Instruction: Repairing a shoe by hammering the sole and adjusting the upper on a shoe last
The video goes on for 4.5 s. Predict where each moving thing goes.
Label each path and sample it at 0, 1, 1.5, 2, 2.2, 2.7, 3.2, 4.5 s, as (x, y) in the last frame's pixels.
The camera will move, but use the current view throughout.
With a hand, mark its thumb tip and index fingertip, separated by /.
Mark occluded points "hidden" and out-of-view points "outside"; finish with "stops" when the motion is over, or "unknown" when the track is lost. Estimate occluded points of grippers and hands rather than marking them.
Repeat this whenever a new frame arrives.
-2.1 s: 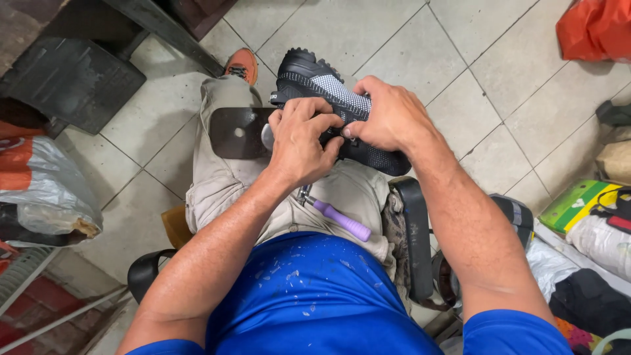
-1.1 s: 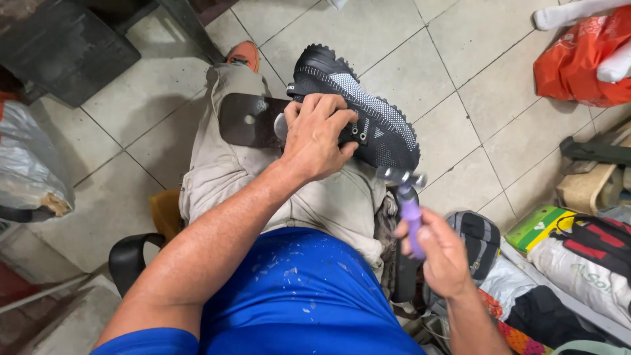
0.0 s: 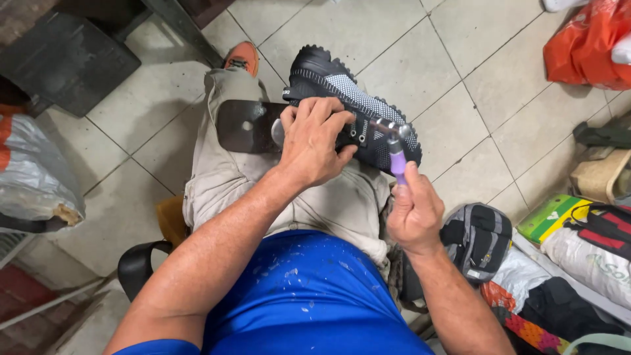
black sneaker with white mesh pattern: (355, 108) (355, 109) (357, 113) (354, 114) (353, 117) (356, 117) (448, 115) (366, 146)
small hammer with purple handle: (397, 158) (392, 158) (388, 159) (383, 159) (377, 164) (355, 221) stops
left hand: (352, 151)/(350, 123) (350, 152)/(349, 122) (350, 152)/(350, 122) (349, 153)/(348, 122) (348, 153)/(347, 124) (346, 156)/(334, 123) (417, 152)/(405, 132) (361, 183)/(350, 173)
right hand: (397, 188)/(398, 163) (402, 189)/(402, 164) (399, 188)/(402, 165) (396, 186)/(396, 162) (389, 194)/(389, 172) (393, 179)/(428, 152) (481, 161)/(504, 156) (424, 139)/(430, 101)

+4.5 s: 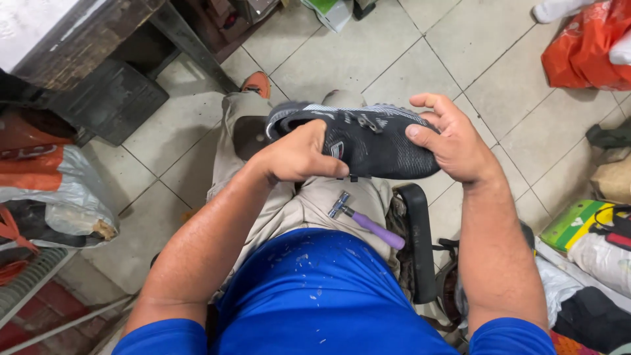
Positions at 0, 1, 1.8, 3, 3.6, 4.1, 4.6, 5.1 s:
black sneaker with white mesh pattern: (360, 140) (311, 129) (305, 134) (221, 144) (252, 120) (296, 137) (299, 139) (294, 141)
left hand: (355, 169)/(347, 162) (291, 115)/(298, 111) (292, 127)/(290, 115) (221, 154)/(220, 144) (253, 134)/(243, 114) (317, 147)/(310, 133) (307, 168)/(305, 155) (302, 160)/(297, 150)
right hand: (412, 131)/(415, 99) (352, 73)/(351, 74) (341, 76)/(342, 80) outside (269, 129)/(268, 128) (320, 150)/(318, 150) (325, 159)/(333, 143) (309, 153)/(326, 146)

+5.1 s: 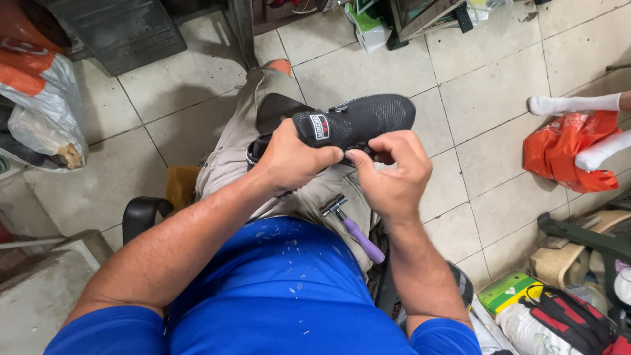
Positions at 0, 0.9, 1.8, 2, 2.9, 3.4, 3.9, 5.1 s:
black sneaker with white mesh pattern: (337, 130) (341, 133) (338, 129) (336, 131) (341, 118) (381, 96) (380, 122) (364, 123)
left hand: (338, 150)/(332, 141) (344, 150)/(339, 141) (344, 143)/(339, 136) (337, 152)/(333, 149) (347, 145)/(341, 143) (394, 127)/(387, 122) (374, 166)/(370, 163) (350, 177)/(370, 166)
right hand: (350, 146)/(367, 145) (353, 155)/(359, 160) (342, 150)/(344, 151) (343, 150)/(346, 154) (362, 144)/(366, 164) (405, 138)/(405, 151) (395, 163)/(396, 170) (363, 148)/(396, 101)

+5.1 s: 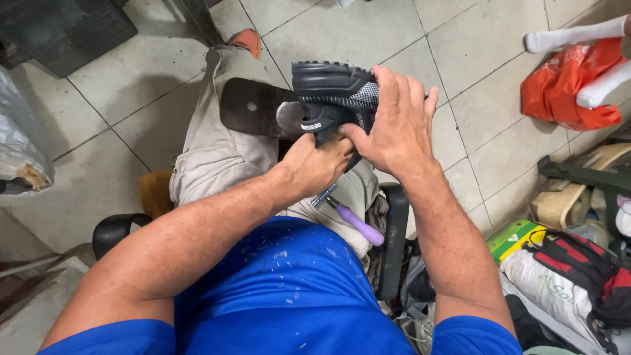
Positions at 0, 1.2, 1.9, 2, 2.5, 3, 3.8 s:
black sneaker with white mesh pattern: (343, 102) (359, 106) (360, 103) (358, 107) (359, 97) stops
left hand: (337, 164)/(358, 148) (345, 147)/(359, 137) (350, 148)/(366, 133) (348, 148)/(364, 133) (344, 140)/(352, 135) (343, 154)/(362, 140) (358, 154)/(356, 162)
right hand: (345, 133)/(376, 73) (380, 121)/(390, 92) (378, 126)/(392, 96) (377, 128)/(391, 96) (374, 131)/(395, 103) (373, 132)/(396, 106) (365, 150)/(394, 72)

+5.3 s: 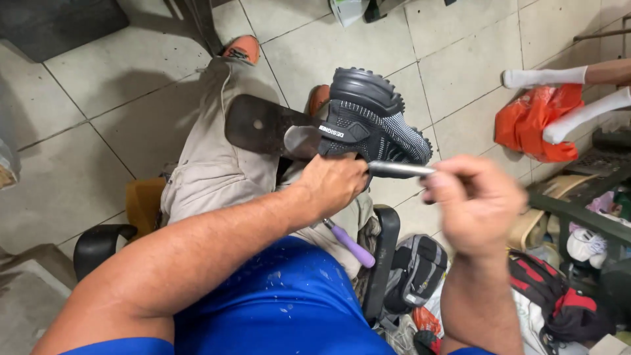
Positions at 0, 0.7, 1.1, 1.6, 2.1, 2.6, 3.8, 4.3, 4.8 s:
black sneaker with white mesh pattern: (373, 120) (371, 128) (373, 132) (371, 127) (371, 126) (372, 122) (398, 102) (378, 70) (385, 98)
steel rod punch: (402, 171) (392, 166) (388, 167) (382, 165) (377, 164) (375, 165) hidden (328, 248) (328, 248)
left hand: (357, 179)/(353, 185) (354, 185)/(357, 176) (355, 181)/(362, 171) (358, 178)/(363, 170) (365, 173)/(366, 168) (352, 180)/(350, 179) (355, 116)/(357, 102) (350, 81)/(345, 73) (361, 132)/(346, 101)
right hand: (436, 167)/(440, 163) (401, 166)/(399, 166) (407, 163)/(404, 165) (405, 159)/(397, 158) (395, 164)/(391, 159) (388, 165)/(386, 162) (343, 259)/(338, 249) (371, 139)/(375, 129) (377, 122)/(390, 126)

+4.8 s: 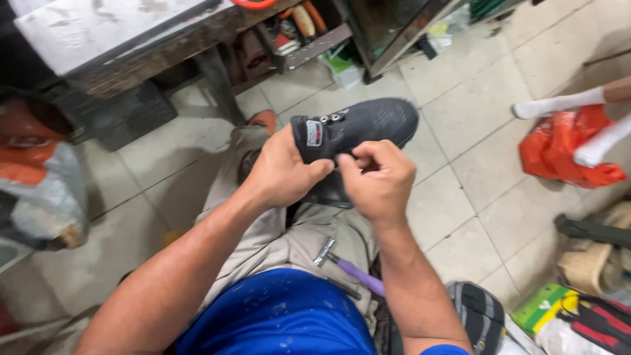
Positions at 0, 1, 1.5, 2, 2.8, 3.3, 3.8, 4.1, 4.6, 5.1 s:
black sneaker with white mesh pattern: (347, 132) (357, 150) (317, 156) (339, 171) (330, 169) (347, 157) stops
left hand: (330, 161)/(319, 140) (353, 179)/(346, 195) (298, 197)/(301, 193) unknown
right hand: (345, 152)/(353, 153) (372, 192)/(375, 188) (339, 210)/(347, 197) (354, 195)/(374, 157) (365, 191)/(376, 166) (368, 183)/(379, 164) (367, 182)/(377, 166) (365, 183)/(375, 168) (361, 184)/(376, 167) (363, 193)/(375, 157)

